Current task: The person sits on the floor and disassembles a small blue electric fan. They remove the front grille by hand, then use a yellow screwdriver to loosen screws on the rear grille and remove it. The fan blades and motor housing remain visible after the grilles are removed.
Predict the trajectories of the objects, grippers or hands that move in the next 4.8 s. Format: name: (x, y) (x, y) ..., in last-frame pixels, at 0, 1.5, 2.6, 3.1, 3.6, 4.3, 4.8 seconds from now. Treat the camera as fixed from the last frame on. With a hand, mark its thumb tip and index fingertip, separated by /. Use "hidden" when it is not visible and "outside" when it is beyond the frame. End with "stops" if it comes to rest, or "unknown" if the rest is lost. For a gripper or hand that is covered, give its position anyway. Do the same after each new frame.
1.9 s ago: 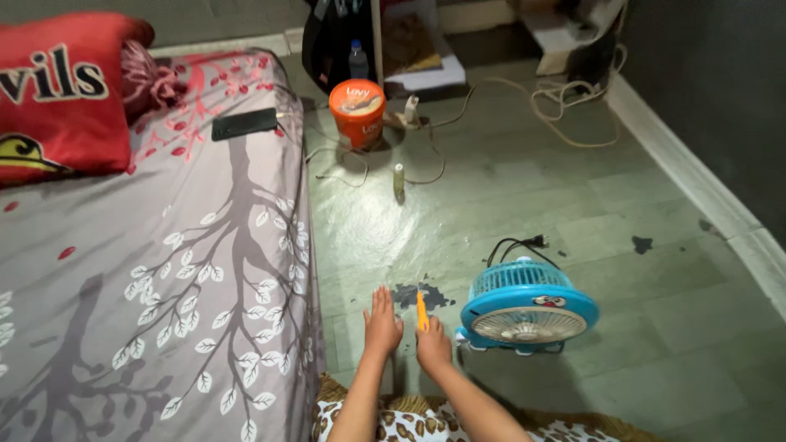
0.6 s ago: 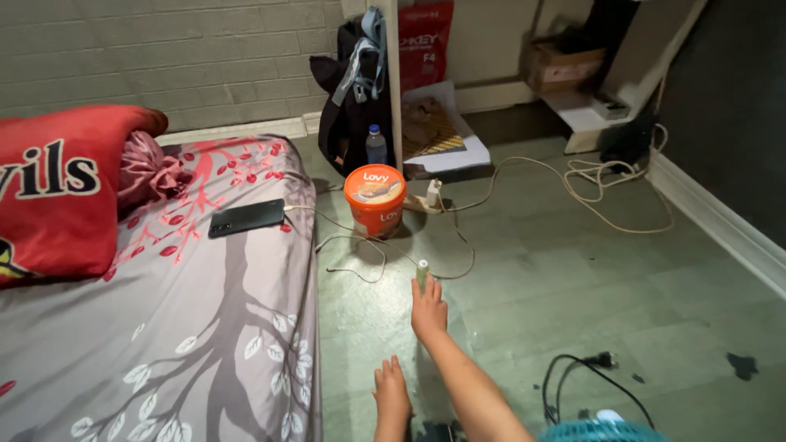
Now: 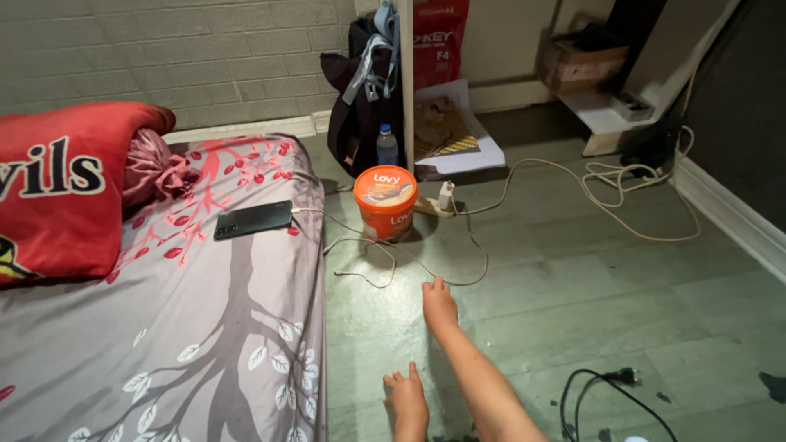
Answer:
small blue electric fan: outside outside outside (625, 439) (580, 427) outside outside
left hand: (408, 388)/(410, 362) outside outside outside/(542, 417) outside outside outside
right hand: (430, 297)/(428, 291) outside outside outside outside outside outside

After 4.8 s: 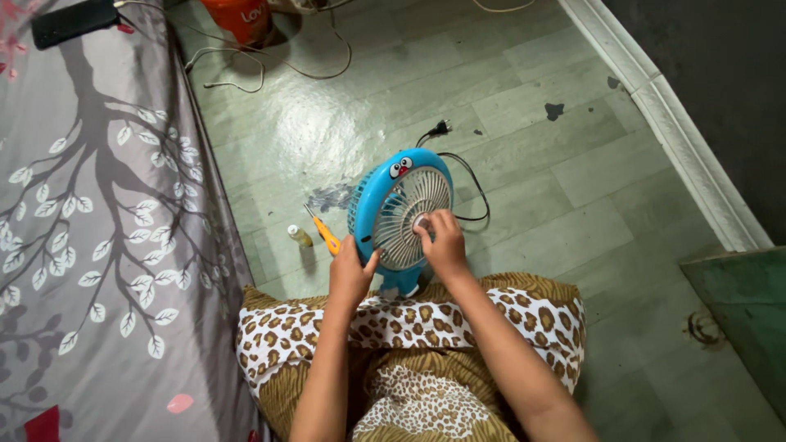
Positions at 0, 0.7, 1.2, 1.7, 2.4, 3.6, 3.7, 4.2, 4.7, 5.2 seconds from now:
right hand: (418, 230)/(426, 221) (418, 231)/(417, 221) (416, 230)/(423, 220) (421, 241)/(414, 230) (419, 241)/(414, 235) (417, 240)/(414, 230) (420, 237)/(408, 231) (413, 239)/(422, 224) stops

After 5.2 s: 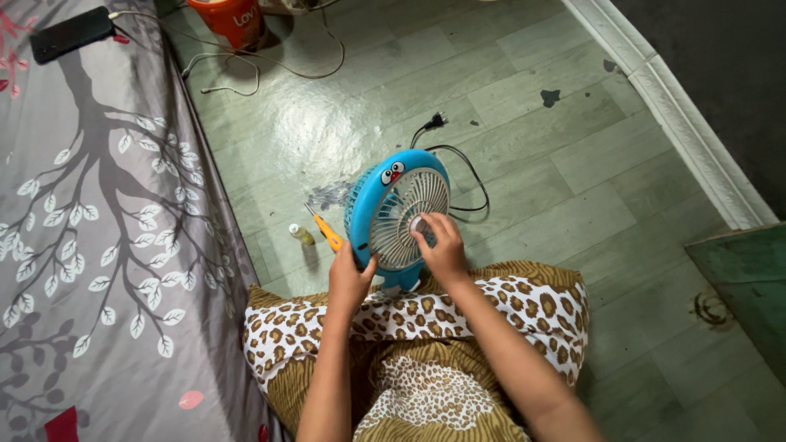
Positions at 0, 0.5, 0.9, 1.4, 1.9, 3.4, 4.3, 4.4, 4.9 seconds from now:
right hand: (416, 231)/(424, 216) (421, 240)/(418, 234) (415, 228)/(423, 216) (418, 229)/(426, 215) (421, 230)/(428, 219) (414, 245)/(416, 240) (412, 234)/(424, 222) stops

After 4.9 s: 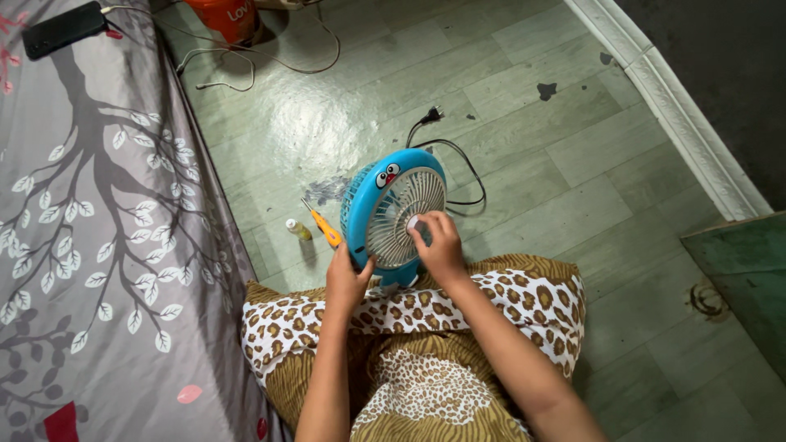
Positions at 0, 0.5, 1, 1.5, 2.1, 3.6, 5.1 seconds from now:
small white fan cap: (415, 223) (416, 225) (417, 227) (420, 223) (441, 222) (464, 238) (464, 238)
right hand: (411, 230)/(419, 218) (414, 231)/(424, 220) (411, 234)/(421, 218) (415, 232)/(423, 214) (448, 224)/(449, 214) (412, 229)/(417, 221) (411, 232)/(415, 232)

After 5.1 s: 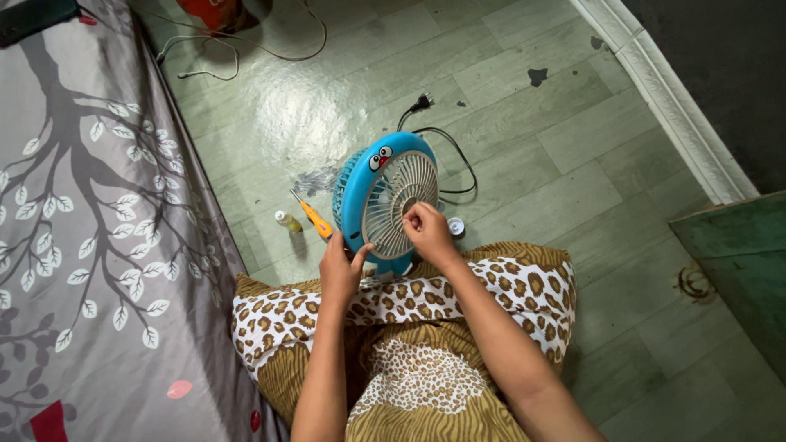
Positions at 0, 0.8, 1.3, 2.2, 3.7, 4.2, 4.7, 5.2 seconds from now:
small blue electric fan: (383, 199) (382, 196) (372, 197) (408, 171) (390, 189) (388, 191) (386, 197) (384, 197)
white round fan grille: (400, 205) (399, 202) (405, 202) (504, 203) (490, 197) stops
left hand: (373, 244)/(349, 243) (363, 240)/(345, 236) (363, 241)/(343, 241) (378, 214)/(361, 214) (353, 233)/(341, 224) (354, 237)/(340, 227) (351, 242)/(335, 232) (351, 242)/(334, 231)
right hand: (405, 220)/(409, 220) (405, 220)/(407, 218) (413, 221)/(415, 217) (508, 205)/(508, 206) (392, 219)/(393, 198) (396, 217)/(397, 212) (431, 199)/(428, 202) (489, 193)/(487, 195)

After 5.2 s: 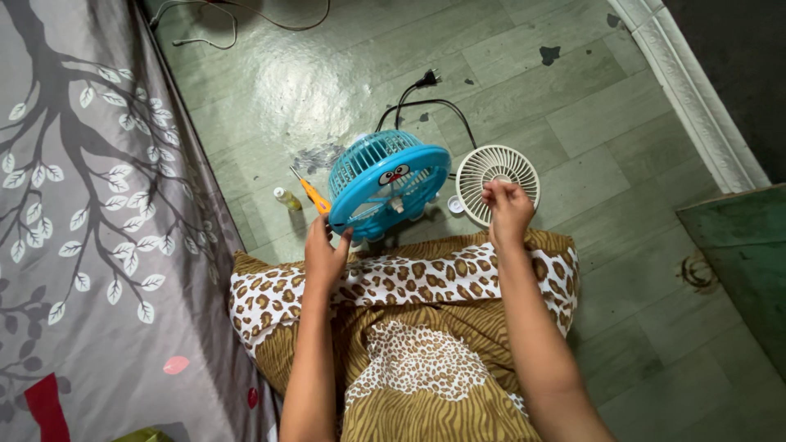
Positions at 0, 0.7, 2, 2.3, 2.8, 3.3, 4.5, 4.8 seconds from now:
small blue electric fan: (387, 184) (380, 178) (380, 178) (380, 178) (380, 180) (366, 179) (371, 178) (373, 178)
yellow screwdriver: (314, 195) (314, 195) (308, 229) (419, 233) (431, 226) (417, 233) (416, 216) (418, 215)
left hand: (351, 229)/(333, 217) (273, 228)/(255, 219) (247, 222)/(246, 214) (345, 228)/(311, 203) (337, 204)/(318, 187) (324, 208)/(303, 189) (337, 211)/(306, 187) (338, 212)/(308, 188)
right hand: (496, 182)/(494, 184) (320, 273)/(313, 259) (317, 255)/(317, 242) (432, 262)/(440, 241) (437, 237)/(446, 226) (421, 243)/(431, 227) (420, 228)/(428, 214) (422, 226)/(431, 212)

